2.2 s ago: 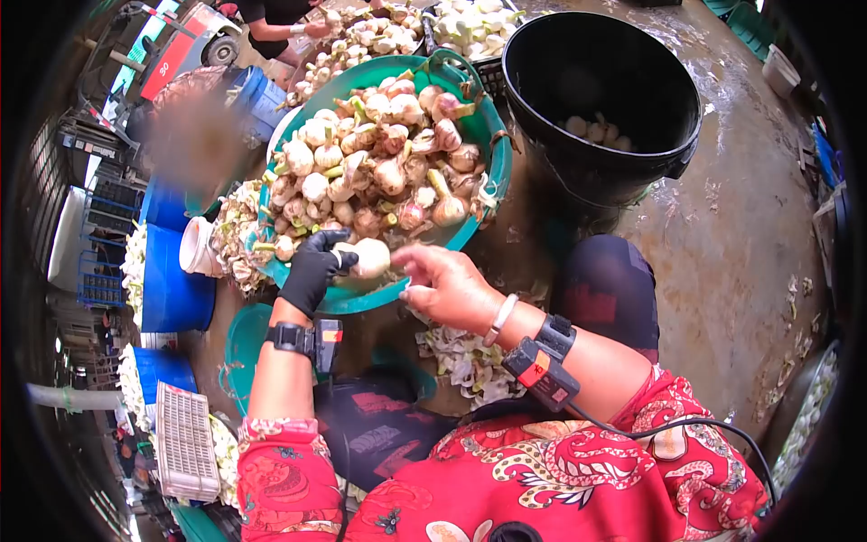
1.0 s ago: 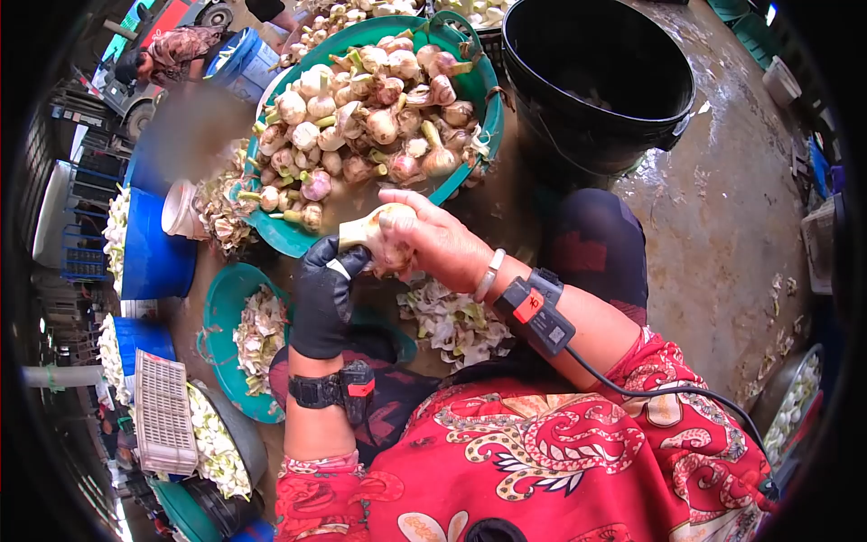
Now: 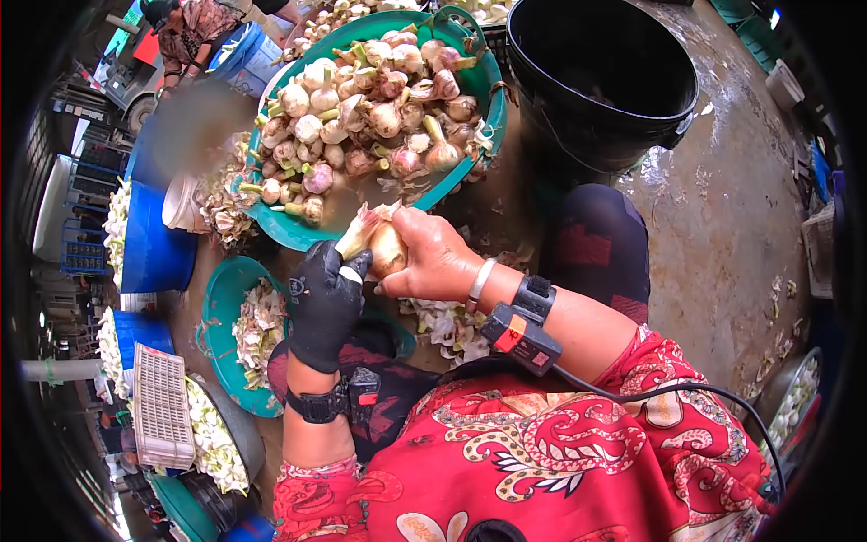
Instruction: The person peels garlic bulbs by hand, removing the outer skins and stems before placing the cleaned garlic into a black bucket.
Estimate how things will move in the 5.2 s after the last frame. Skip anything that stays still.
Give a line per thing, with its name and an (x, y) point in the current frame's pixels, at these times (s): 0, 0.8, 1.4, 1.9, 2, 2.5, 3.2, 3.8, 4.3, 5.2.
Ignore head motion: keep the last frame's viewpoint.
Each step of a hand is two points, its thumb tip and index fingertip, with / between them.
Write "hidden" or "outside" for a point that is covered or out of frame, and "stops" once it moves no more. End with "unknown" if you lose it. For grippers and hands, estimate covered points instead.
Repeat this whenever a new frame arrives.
large white garlic bulb: (385, 247) (378, 253) (380, 240) (365, 239) (340, 226) (330, 233) (579, 58) hidden hidden hidden
brownish garlic bulb: (358, 161) (358, 161) (358, 161) (358, 161) (358, 161) (358, 161) (359, 157) (360, 153) (394, 230) (427, 230)
left hand: (363, 258)/(355, 249) (336, 240)/(343, 226) (360, 235)/(355, 211) (343, 223)/(342, 210) (306, 216)/(317, 203) (284, 238)/(320, 216) (375, 170)/(374, 156) (333, 155)/(344, 153) (361, 215)/(369, 199) (427, 257)/(411, 214)
right hand: (384, 280)/(383, 224) (391, 209)/(382, 200) (390, 253)/(383, 215) (403, 266)/(403, 257) (419, 281)/(416, 272) (392, 245)/(395, 231) (416, 300)/(441, 289) (401, 219)/(400, 177) (385, 223)/(378, 212) (426, 182)/(425, 187)

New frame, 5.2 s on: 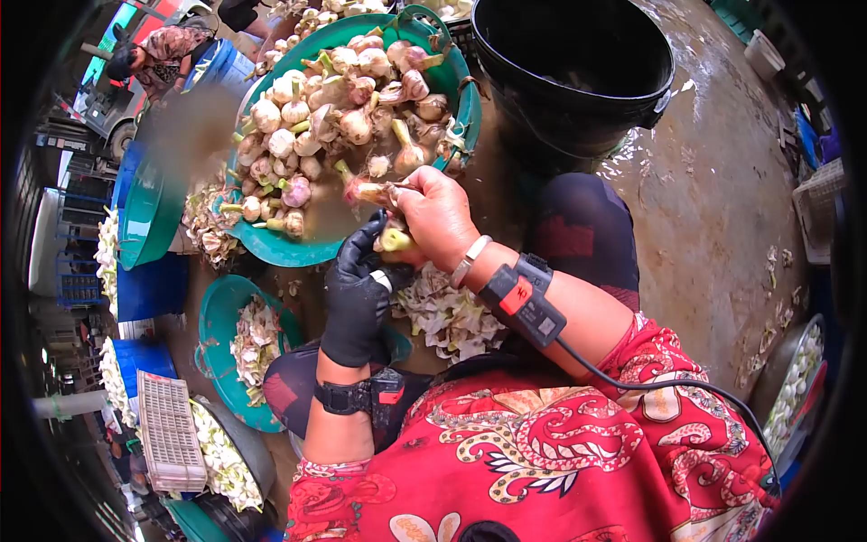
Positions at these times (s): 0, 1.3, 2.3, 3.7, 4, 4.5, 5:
brownish garlic bulb: (401, 237) (367, 229) (372, 238) (378, 201) (586, 35) hidden hidden
pink garlic bulb with green stem: (356, 191) (356, 191) (356, 191) (356, 191) (356, 191) (336, 173) (354, 224)
left hand: (403, 264)/(384, 222) (338, 244)/(348, 235) (343, 267)/(357, 247) (315, 236)/(317, 208) (321, 199)/(332, 171) (321, 185)/(320, 171) (314, 227)/(330, 213)
right hand: (397, 187)/(396, 193) (362, 242)/(355, 202) (360, 244)/(369, 223) (392, 188)/(370, 171) (464, 113)/(430, 115) (397, 179)/(390, 153) (355, 225)/(349, 193)

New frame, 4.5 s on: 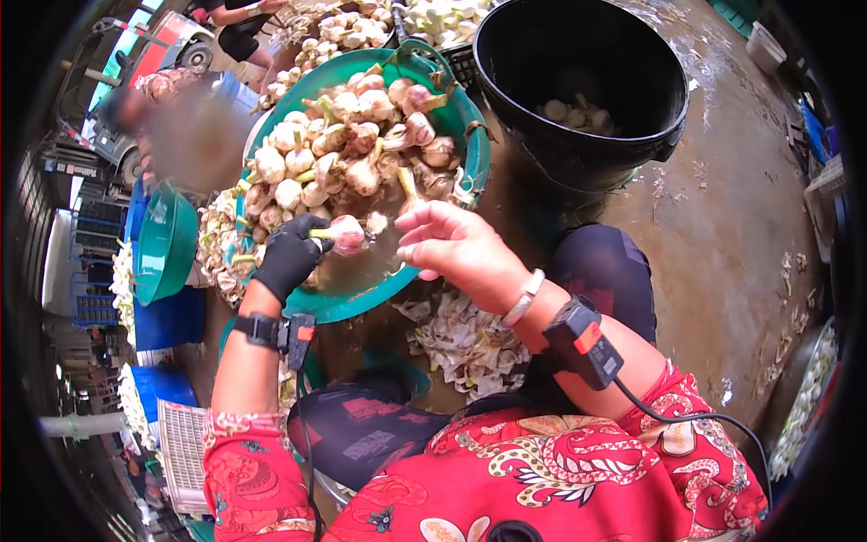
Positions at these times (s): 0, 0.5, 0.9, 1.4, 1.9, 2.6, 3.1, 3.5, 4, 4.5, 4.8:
pink garlic bulb with green stem: (345, 234) (368, 305) (377, 305) (397, 319) (383, 293) (379, 309) (387, 329) (375, 302) (335, 312) (354, 296) (382, 286)
left hand: (331, 244)/(329, 229) (327, 304)/(342, 284) (344, 305)/(349, 293) (360, 318)/(367, 300) (352, 313)/(353, 293) (348, 315)/(347, 288) (354, 319)/(354, 292) (368, 324)/(341, 281) (304, 314)/(310, 295) (304, 306)/(319, 285) (309, 287)/(333, 263)
right hand: (407, 255)/(397, 224) (367, 307)/(359, 267) (385, 276)/(368, 267) (382, 276)/(376, 305) (375, 314)/(369, 274) (385, 275)/(369, 282) (392, 335)/(371, 311) (376, 319)/(367, 276) (392, 267)/(382, 279) (385, 321)/(379, 292) (406, 327)/(386, 265)

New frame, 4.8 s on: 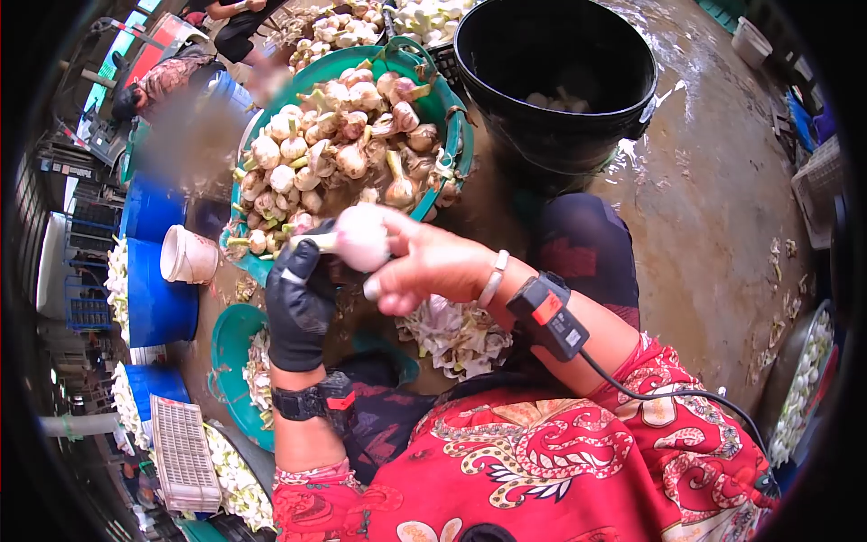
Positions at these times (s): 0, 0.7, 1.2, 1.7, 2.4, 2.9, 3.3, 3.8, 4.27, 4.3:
tan garlic bulb with long stem: (400, 190) (409, 187) (383, 212) (369, 247) (371, 290) (375, 250) (371, 294) (371, 256) (330, 257) (326, 256)
left hand: (298, 242)/(320, 223) (413, 169)/(412, 172) (350, 206)/(361, 205) (341, 250)/(348, 244) (338, 271)/(344, 252) (345, 281)/(354, 275) (322, 258)/(330, 248) (367, 284)/(337, 249) (308, 277)/(303, 256) (300, 274)/(298, 253)
right hand: (385, 277)/(369, 226) (458, 141)/(446, 135) (370, 242)/(379, 167) (367, 219)/(365, 216) (368, 271)/(363, 297) (366, 277)/(360, 247) (386, 326)/(349, 291) (366, 244)/(353, 239) (378, 294)/(374, 288) (384, 317)/(382, 311)

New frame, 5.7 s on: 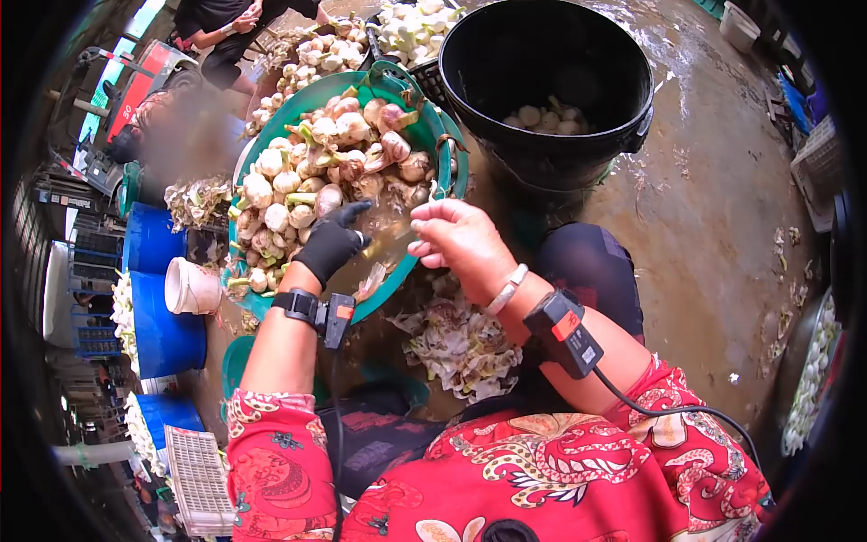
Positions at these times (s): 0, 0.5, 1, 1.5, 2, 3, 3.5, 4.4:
cream garlic bulb with stem: hidden (381, 211) (374, 301) (374, 303) (379, 300) (382, 339) (321, 308) hidden
purple garlic bulb with thick stem: hidden hidden (332, 223) (332, 223) (332, 223) (332, 223) (332, 223) (338, 205)
left hand: (366, 235)/(361, 206) (362, 230)/(365, 221) (332, 309)/(340, 282) (338, 316)/(343, 296) (347, 322)/(345, 300) (344, 340)/(340, 316) (278, 320)/(294, 299) (316, 202)/(320, 194)
right hand: (416, 222)/(412, 217) (404, 228)/(400, 204) (365, 297)/(363, 268) (362, 318)/(361, 277) (365, 306)/(368, 284) (366, 289)/(361, 299) (400, 348)/(406, 330) (414, 214)/(410, 205)

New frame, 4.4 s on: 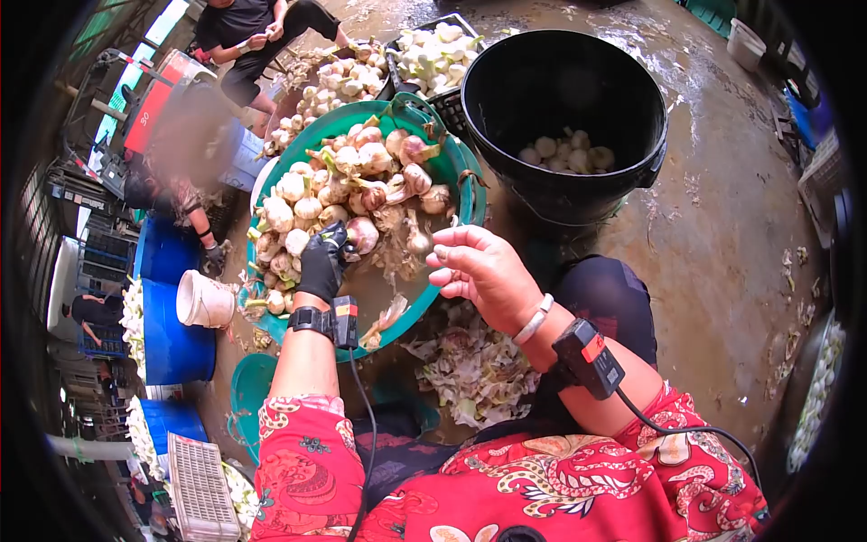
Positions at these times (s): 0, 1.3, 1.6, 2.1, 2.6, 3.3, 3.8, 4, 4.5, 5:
purple garlic bulb with thick stem: (360, 234) (403, 336) (403, 382) (376, 365) (283, 353) (569, 158) hidden hidden hidden hidden
small pink-purple garlic bulb: (318, 297) (318, 297) (318, 297) (318, 297) (318, 297) (320, 288) (381, 321) (387, 323) (393, 329) (384, 328)
left hand: (339, 230)/(342, 222) (376, 336)/(381, 327) (372, 349)/(374, 320) (339, 343)/(346, 332) (256, 349)/(276, 328) (313, 290)/(301, 278) (349, 325)/(359, 308) (356, 325)/(363, 311) (363, 338)/(367, 320) (353, 341)/(357, 322)
right hand: (440, 252)/(435, 242) (400, 299)/(399, 325) (386, 344)/(389, 384) (387, 333)/(377, 326) (445, 259)/(425, 262) (443, 249)/(435, 245) (380, 351)/(372, 294) (383, 354)/(379, 298) (389, 312)/(383, 324) (402, 319)/(394, 315)

